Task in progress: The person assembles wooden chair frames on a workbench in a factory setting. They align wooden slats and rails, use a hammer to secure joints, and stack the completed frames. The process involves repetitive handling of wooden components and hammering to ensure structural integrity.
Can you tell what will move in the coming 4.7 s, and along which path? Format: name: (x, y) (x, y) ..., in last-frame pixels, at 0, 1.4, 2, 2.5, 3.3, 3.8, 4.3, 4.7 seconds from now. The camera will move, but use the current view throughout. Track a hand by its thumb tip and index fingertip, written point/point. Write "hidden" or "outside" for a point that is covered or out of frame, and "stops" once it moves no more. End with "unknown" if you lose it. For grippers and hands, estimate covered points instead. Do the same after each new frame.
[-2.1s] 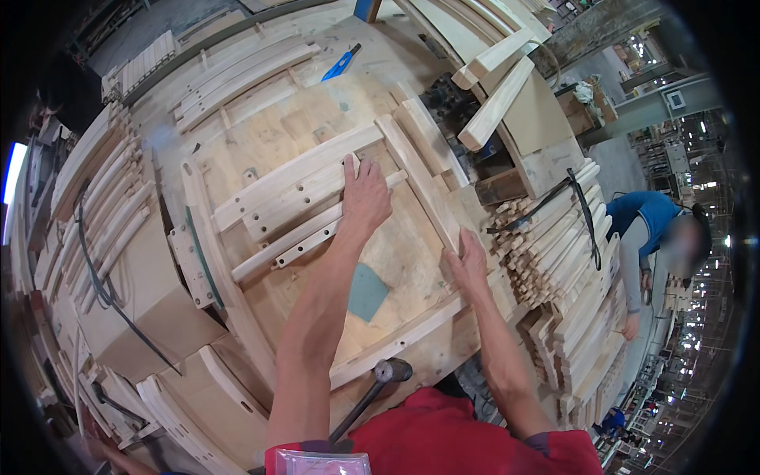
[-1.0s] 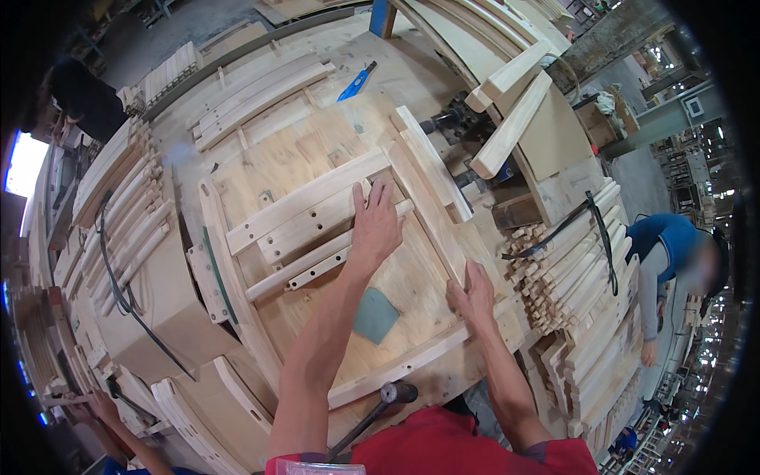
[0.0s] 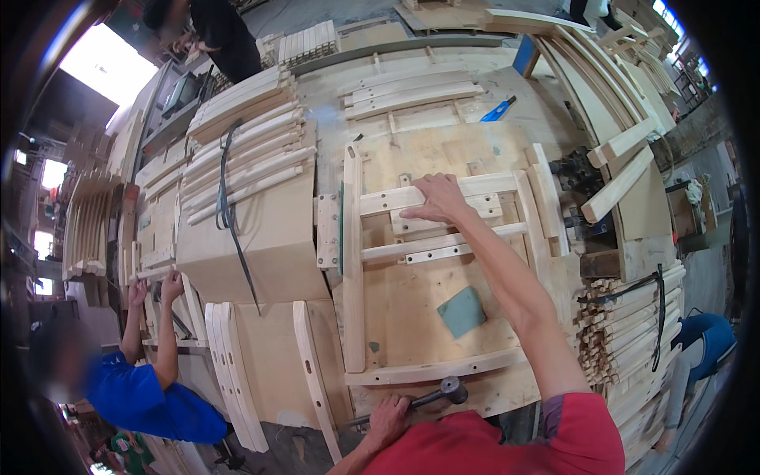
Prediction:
black rubber mallet: (427, 398) (317, 192) (328, 205) (422, 402) stops
assembled wooden chair frame: (442, 242) (433, 244) (457, 240) (438, 247) (597, 141) (680, 84) (661, 104) (661, 104)
slotted wooden side rail: (312, 370) (312, 370) (312, 370) (312, 370) (312, 370) (312, 370) (312, 370) (326, 342)
wooden side rail: (617, 185) (617, 185) (617, 185) (617, 185) (617, 185) (617, 185) (617, 185) (660, 188)
left hand: (413, 414)/(410, 402) (325, 210)/(314, 213) (332, 241)/(343, 262) (419, 396)/(412, 399) (349, 232)/(322, 211) (370, 276)/(358, 250) (307, 399)/(288, 396) (342, 398)/(328, 392)
right hand: (406, 216)/(416, 181) (401, 242)/(406, 184) (425, 231)/(439, 178) (528, 293)/(543, 277) (630, 269)/(613, 254) (647, 107)/(631, 102) (623, 195)/(608, 202) (638, 172)/(630, 174)

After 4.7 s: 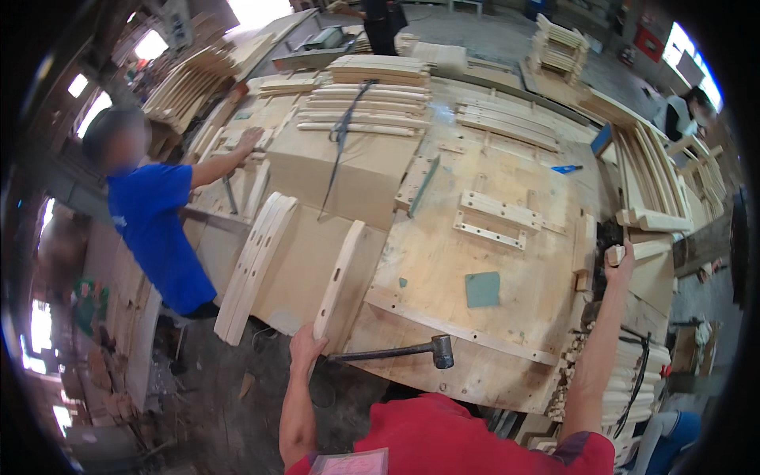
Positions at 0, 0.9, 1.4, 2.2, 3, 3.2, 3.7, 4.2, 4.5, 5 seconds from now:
slotted wooden side rail: (337, 283) (397, 195) (391, 178) (382, 198) (399, 212) (396, 213) (396, 216) (398, 220) (392, 222) (394, 207)
wooden side rail: (641, 249) (536, 264) (543, 263) stops
thin curved wooden slat: hidden hidden hidden (527, 322) (481, 240) stops
left hand: (327, 335)/(315, 325) (400, 242)/(402, 219) (392, 237)/(396, 213) (425, 258)/(426, 237) (388, 264)/(385, 237) (385, 268)/(384, 241) (381, 269)/(386, 240) (386, 274)/(385, 250) (383, 275)/(383, 249) (409, 242)/(415, 223)
right hand: (627, 236)/(621, 237) (520, 287)/(533, 285) (563, 314)/(571, 323) (463, 335)/(460, 336) (484, 242)/(485, 243) (473, 240)/(476, 240) (430, 237)/(431, 232) (426, 237)/(427, 233) (425, 237)/(425, 232) (415, 234)/(416, 231)

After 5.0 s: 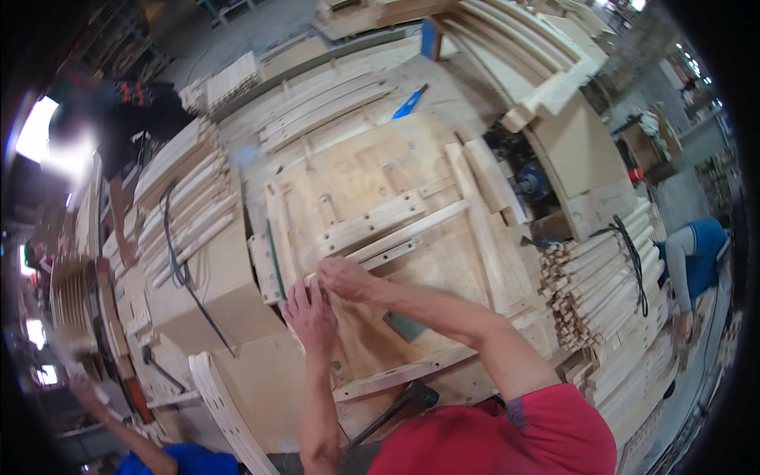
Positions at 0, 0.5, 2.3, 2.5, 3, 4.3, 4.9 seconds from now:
wooden side rail: (481, 226) (487, 226) (462, 189) (462, 189) (462, 189) (492, 219) (494, 221)
wide curved wooden slat: (327, 116) (327, 116) (367, 181) (360, 188) (364, 189) (363, 200) (367, 198)
left hand: (322, 301)/(311, 281) (319, 278)/(317, 268) (329, 344)/(318, 327) (327, 342)/(317, 327) (326, 338)/(313, 322) (382, 199)/(369, 188) (385, 198)/(372, 189)
right hand: (323, 282)/(323, 276) (482, 254)/(502, 233) (383, 186)/(372, 172) (374, 200)/(360, 183) (359, 210)/(350, 189) (502, 276)/(518, 258) (504, 276)/(521, 259)

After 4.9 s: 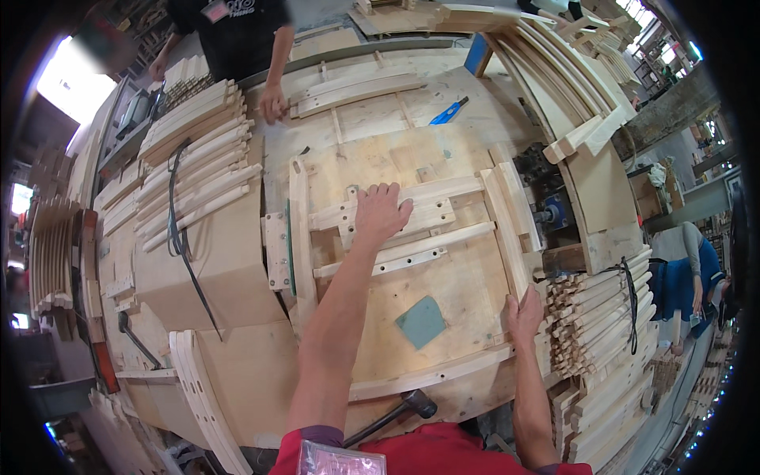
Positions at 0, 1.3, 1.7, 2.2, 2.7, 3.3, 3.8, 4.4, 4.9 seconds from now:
black rubber mallet: (394, 413) (394, 413) (394, 413) (394, 413) (412, 405) (310, 347) (151, 231) (261, 183) (406, 409)
left hand: (410, 202)/(397, 190) (455, 246)/(447, 229) (454, 245)/(447, 231) (448, 298)/(447, 281) (408, 415)/(402, 406) (331, 366)/(313, 345) (216, 230)/(218, 216) (269, 191)/(278, 210) (406, 416)/(397, 418)
right hand: (512, 296)/(530, 282) (509, 299)/(527, 286) (507, 282)/(528, 266) (404, 190)/(411, 172) (372, 206)/(380, 191) (365, 207)/(375, 194) (371, 206)/(380, 194) (383, 211)/(391, 193) (492, 294)/(514, 272)

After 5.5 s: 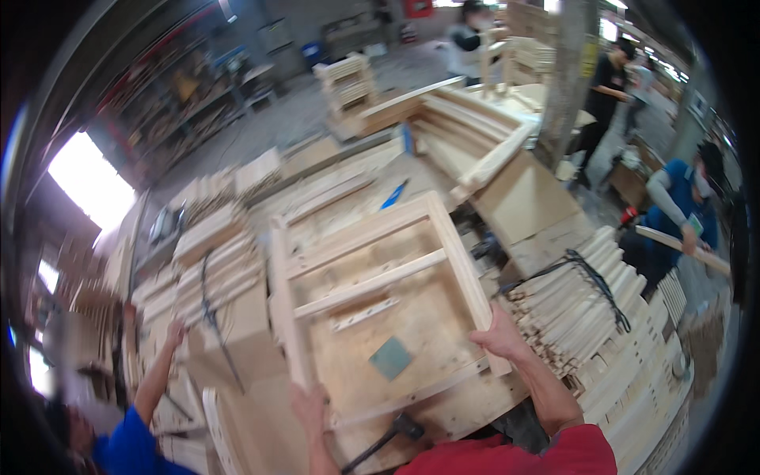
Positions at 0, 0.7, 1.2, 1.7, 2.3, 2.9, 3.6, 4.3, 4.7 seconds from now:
slotted wooden side rail: (286, 315) (406, 85) (439, 99) stops
wooden side rail: (467, 275) (499, 135) (511, 155) stops
thin curved wooden slat: (372, 284) (461, 100) (484, 108) stops
wide curved wooden slat: (359, 235) (470, 91) (486, 97) stops
bunch of slotted wooden rails: hidden hidden hidden outside outside (641, 467) outside outside outside
left hand: (313, 382)/(290, 375) (319, 354)/(299, 335) (392, 382)/(385, 370) (473, 403)/(476, 392) outside unknown
right hand: (468, 330)/(475, 309) (477, 137)/(484, 143) (468, 313)/(466, 313) (531, 431)/(533, 425) unknown

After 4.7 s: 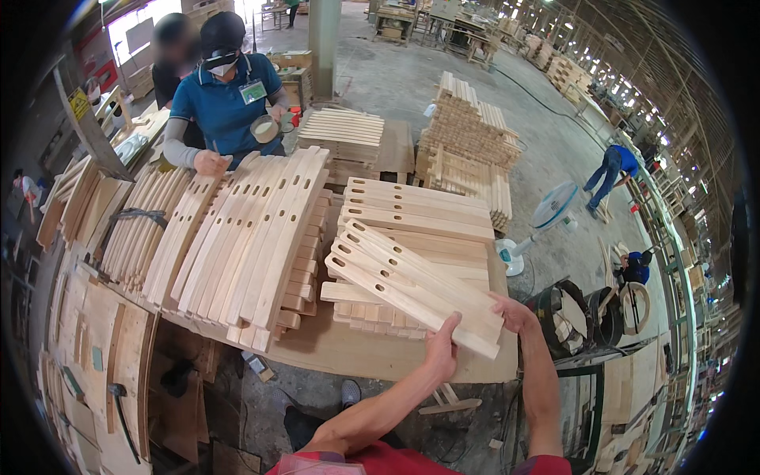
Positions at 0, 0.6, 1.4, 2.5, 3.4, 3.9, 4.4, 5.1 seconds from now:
bunch of slotted wooden rails: (413, 285) (402, 310) (107, 240) (104, 216) hidden hidden hidden hidden
slotted wooden rail: (362, 294) (362, 294) (362, 294) (362, 294) (413, 304) (412, 299) stops
left hand: (463, 315)/(455, 312) (425, 379)/(424, 363) (105, 259)/(117, 255) (83, 218)/(81, 210) (326, 281)/(320, 269) (326, 290)/(307, 276) (355, 302)/(336, 273) (357, 296)/(342, 273)
right hand: (491, 305)/(481, 298) (452, 398)/(439, 360) (109, 272)/(113, 260) (321, 283)/(327, 280) (478, 306)/(487, 302) (485, 288)/(509, 277) (449, 250)/(433, 198) (449, 261)/(435, 209)

